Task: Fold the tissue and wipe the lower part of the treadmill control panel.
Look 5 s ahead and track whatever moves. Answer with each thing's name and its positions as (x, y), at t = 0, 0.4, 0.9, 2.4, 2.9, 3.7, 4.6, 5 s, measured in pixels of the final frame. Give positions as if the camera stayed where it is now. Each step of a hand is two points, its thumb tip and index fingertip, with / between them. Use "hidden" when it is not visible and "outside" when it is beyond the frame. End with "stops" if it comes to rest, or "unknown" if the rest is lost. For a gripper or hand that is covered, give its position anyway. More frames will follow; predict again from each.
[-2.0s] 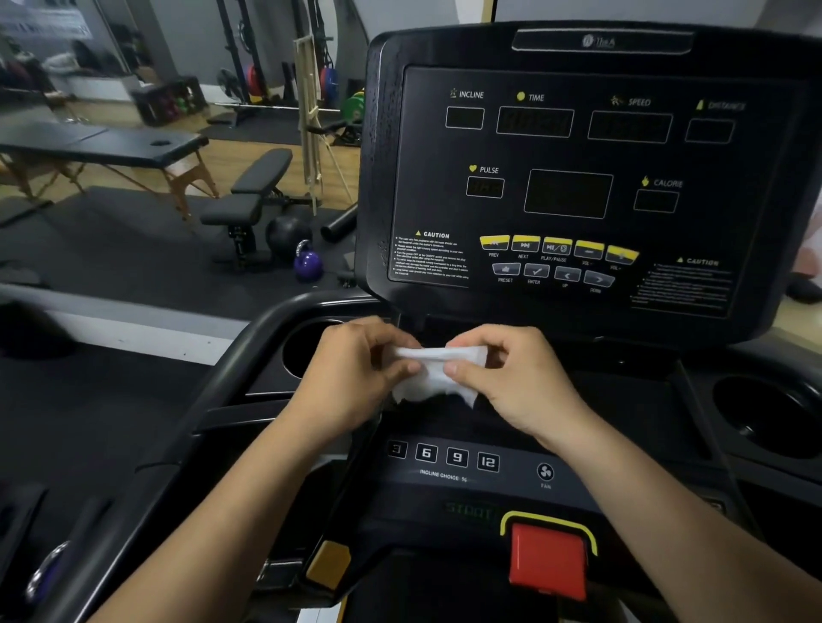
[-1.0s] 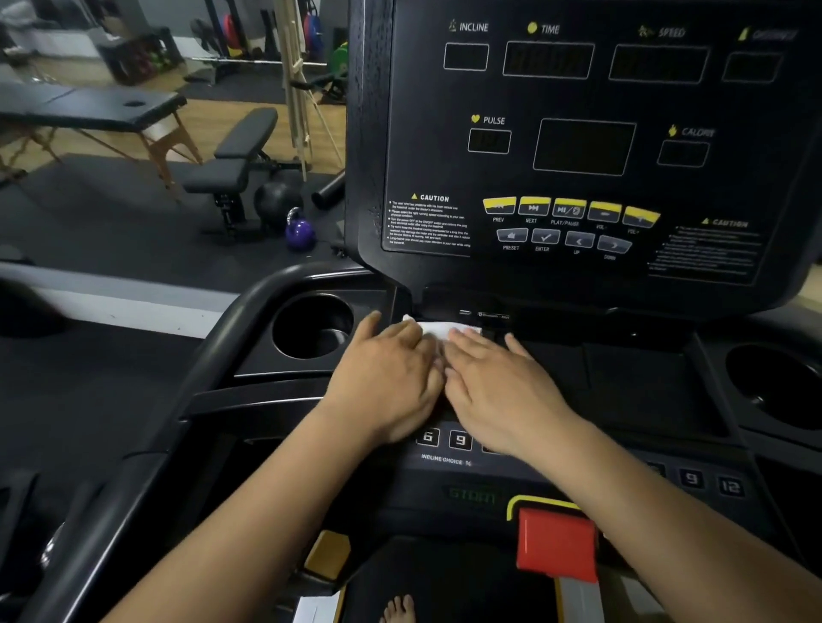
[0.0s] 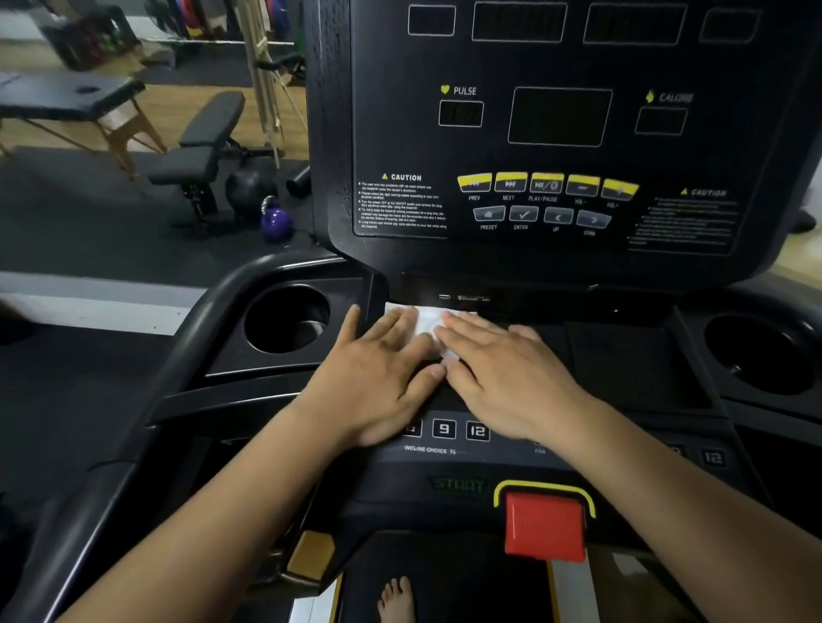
white tissue: (430, 325) (430, 365) (432, 355) (614, 379) (413, 355) (636, 334) (653, 382) (638, 338)
left hand: (442, 365)/(435, 340) (432, 409)/(426, 371) (406, 377)/(427, 350) (613, 413)/(591, 387) (415, 369)/(403, 386) (663, 376)/(619, 330) (683, 431)/(629, 398) (667, 366)/(620, 360)
right hand: (445, 353)/(433, 320) (454, 406)/(436, 370) (455, 385)/(439, 352) (657, 408)/(625, 384) (393, 395)/(397, 360) (674, 353)/(639, 338) (703, 423)/(658, 390) (668, 369)/(646, 341)

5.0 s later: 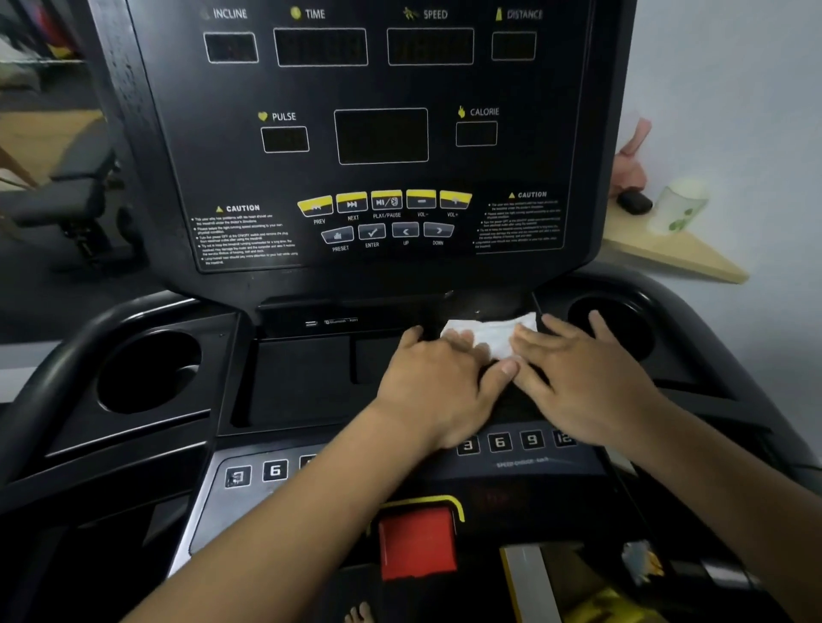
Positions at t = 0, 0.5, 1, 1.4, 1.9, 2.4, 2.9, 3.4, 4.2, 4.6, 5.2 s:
white tissue: (495, 337) (495, 338) (498, 337) (507, 379) (467, 384) (394, 354) (397, 350) (394, 357) (400, 349) (338, 342) (426, 352)
left hand: (513, 361)/(487, 358) (525, 382)/(500, 346) (527, 384)/(507, 352) (521, 402)/(495, 417) (451, 370)/(442, 364) (383, 385)/(385, 359) (407, 375)/(401, 357) (412, 389)/(401, 371) (429, 389)/(414, 346) (357, 396)/(344, 362) (462, 404)/(449, 378)
right hand: (513, 364)/(509, 336) (508, 381)/(506, 349) (511, 360)/(500, 350) (524, 400)/(518, 405) (463, 377)/(473, 371) (406, 355)/(413, 341) (407, 376)/(404, 348) (407, 395)/(401, 362) (409, 384)/(406, 348) (345, 406)/(339, 352) (438, 393)/(436, 383)

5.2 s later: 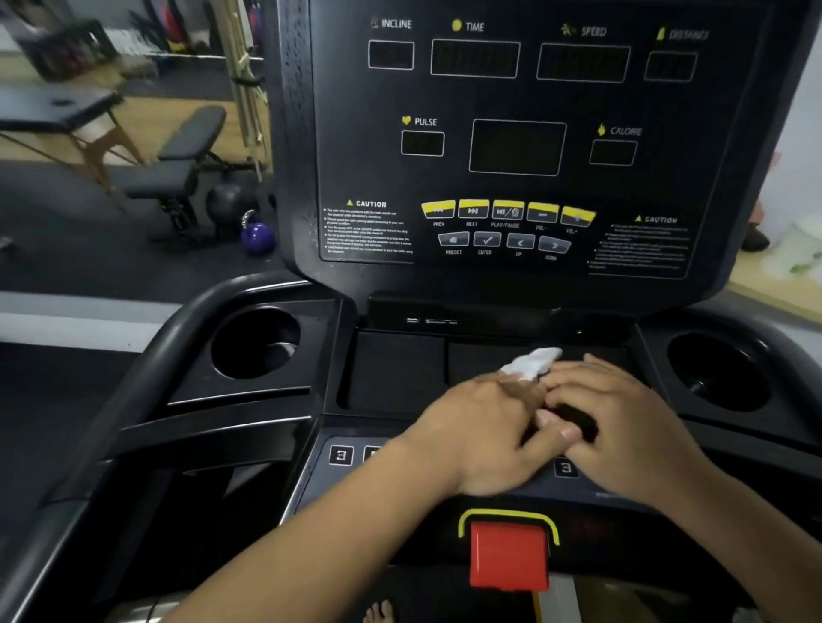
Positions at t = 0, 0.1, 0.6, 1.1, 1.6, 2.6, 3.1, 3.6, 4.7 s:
white tissue: (529, 366) (530, 369) (511, 351) (519, 342) (527, 363) (461, 438) (425, 463) (384, 438) (357, 434)
left hand: (572, 425)/(545, 396) (564, 429)/(545, 424) (501, 350)/(494, 351) (512, 368)/(504, 322) (505, 352)/(503, 282) (415, 402)/(417, 383) (429, 525)/(415, 446) (379, 497)/(370, 416) (346, 506)/(351, 417)
right hand: (542, 410)/(532, 399) (550, 400)/(533, 377) (529, 333)/(529, 334) (566, 309)/(571, 266) (556, 323)/(539, 323) (494, 410)/(506, 412) (428, 519)/(431, 440) (375, 520)/(398, 426) (365, 507)/(377, 427)

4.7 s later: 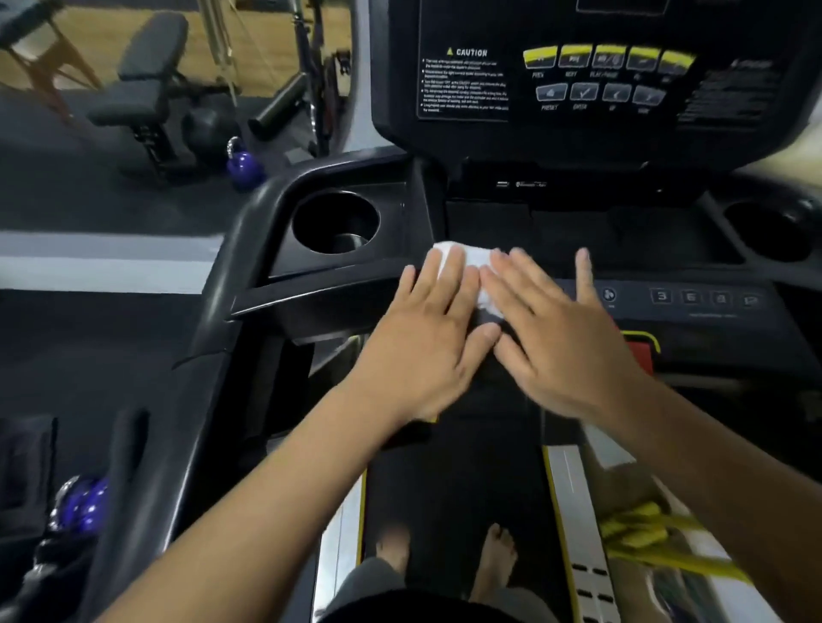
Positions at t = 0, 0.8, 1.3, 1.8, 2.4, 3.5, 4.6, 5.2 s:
white tissue: (478, 275) (492, 312) (510, 331) (649, 309) (481, 358) (449, 346) (680, 315) (745, 308)
left hand: (488, 325)/(465, 265) (513, 384)/(487, 315) (531, 398)/(495, 338) (690, 392)/(649, 305) (517, 443)/(475, 365) (472, 430)/(451, 350) (696, 412)/(664, 330) (778, 400)/(726, 319)
right hand: (493, 335)/(487, 276) (507, 374)/(502, 316) (529, 392)/(519, 339) (684, 360)/(659, 317) (521, 414)/(500, 356) (483, 414)/(466, 348) (714, 374)/(690, 323) (779, 367)/(741, 329)

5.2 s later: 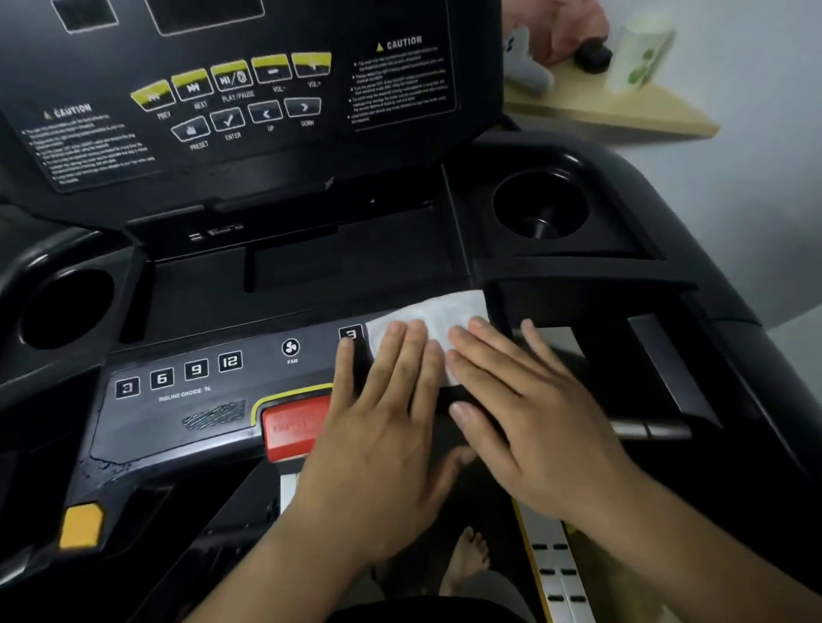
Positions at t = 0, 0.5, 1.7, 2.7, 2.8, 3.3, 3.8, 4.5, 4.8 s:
white tissue: (434, 330) (465, 363) (398, 395) (337, 353) (307, 344) (73, 455) (134, 358) (206, 355) (333, 328)
left hand: (464, 435)/(425, 345) (488, 490)/(462, 390) (393, 529)/(386, 423) (299, 446)/(325, 357) (295, 447)/(303, 356) (111, 570)/(91, 477) (195, 475)/(154, 378) (230, 449)/(219, 364) (366, 414)/(330, 319)
right hand: (456, 399)/(448, 350) (482, 446)/(485, 384) (410, 500)/(419, 415) (337, 432)/(369, 355) (296, 418)/(335, 338) (55, 559)/(108, 452) (126, 427)/(163, 364) (212, 416)/(249, 361) (349, 383)/(371, 329)

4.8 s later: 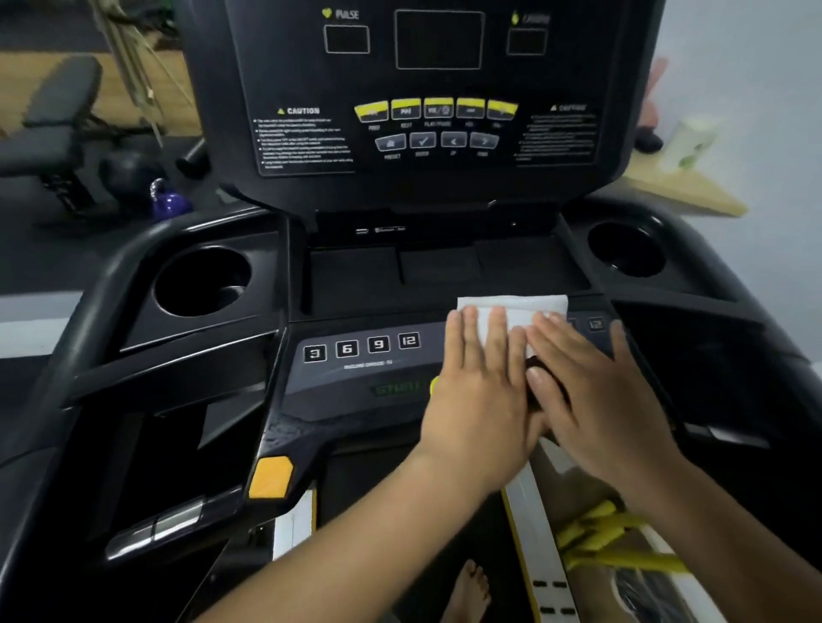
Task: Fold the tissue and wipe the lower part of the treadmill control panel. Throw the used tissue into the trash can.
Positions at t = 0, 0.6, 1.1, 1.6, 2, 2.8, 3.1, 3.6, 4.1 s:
white tissue: (514, 320) (583, 350) (291, 369) (543, 307) (513, 343) (676, 539) outside hidden hidden
left hand: (551, 393)/(519, 311) (601, 451)/(564, 361) (316, 482)/(300, 400) (565, 398)/(558, 320) (521, 433)/(506, 346) (682, 531)/(690, 506) outside unknown
right hand: (535, 366)/(528, 327) (602, 400)/(592, 358) (280, 448)/(299, 378) (561, 352)/(550, 323) (528, 382)/(528, 346) (694, 528)/(690, 480) outside unknown

